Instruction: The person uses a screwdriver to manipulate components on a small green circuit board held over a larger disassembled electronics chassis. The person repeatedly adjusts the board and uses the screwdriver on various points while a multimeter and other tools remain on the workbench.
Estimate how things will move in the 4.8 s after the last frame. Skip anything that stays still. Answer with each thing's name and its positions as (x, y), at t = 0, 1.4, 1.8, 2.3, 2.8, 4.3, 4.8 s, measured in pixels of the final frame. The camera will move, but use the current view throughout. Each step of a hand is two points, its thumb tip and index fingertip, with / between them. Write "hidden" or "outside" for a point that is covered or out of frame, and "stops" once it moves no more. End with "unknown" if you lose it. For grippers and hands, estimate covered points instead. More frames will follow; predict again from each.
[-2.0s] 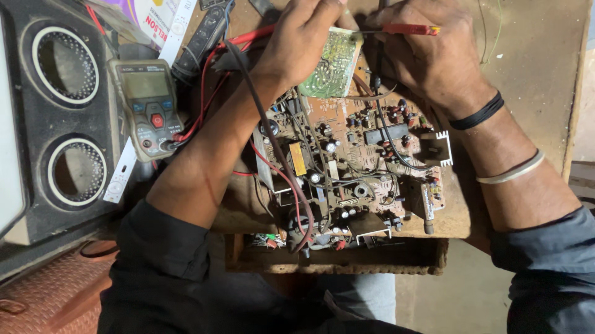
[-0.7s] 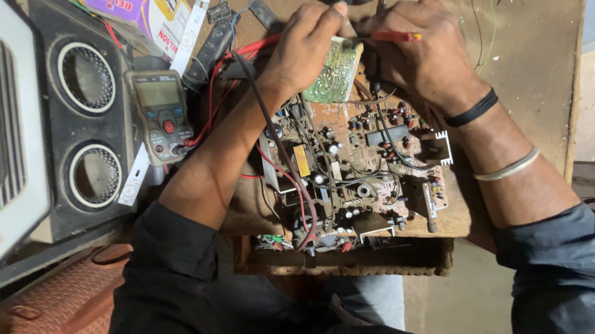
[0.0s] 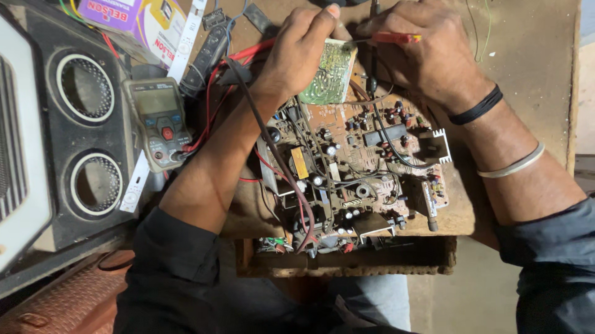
left hand: (330, 11)/(335, 37) (331, 11)/(337, 34) (333, 13)/(336, 34) (329, 13)/(334, 22) (332, 11)/(333, 37) stops

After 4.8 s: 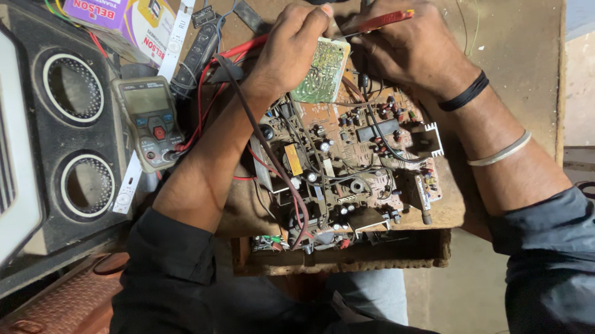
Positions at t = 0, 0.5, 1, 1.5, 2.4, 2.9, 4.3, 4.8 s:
red-handled screwdriver: (376, 23) (384, 20) (379, 23) (385, 16) (362, 22) (362, 20) (355, 23) (373, 20)
left hand: (324, 8)/(326, 36) (325, 7)/(329, 23) (327, 8)/(329, 36) (329, 11)/(333, 46) (328, 10)/(330, 37) (323, 5)/(326, 15) stops
right hand: (370, 42)/(362, 32) (371, 42)/(363, 31) (369, 44)/(363, 33) (371, 40)/(364, 30) (360, 54)/(366, 35) (363, 45)/(371, 24) (365, 39)/(363, 26) (366, 39)/(369, 31)

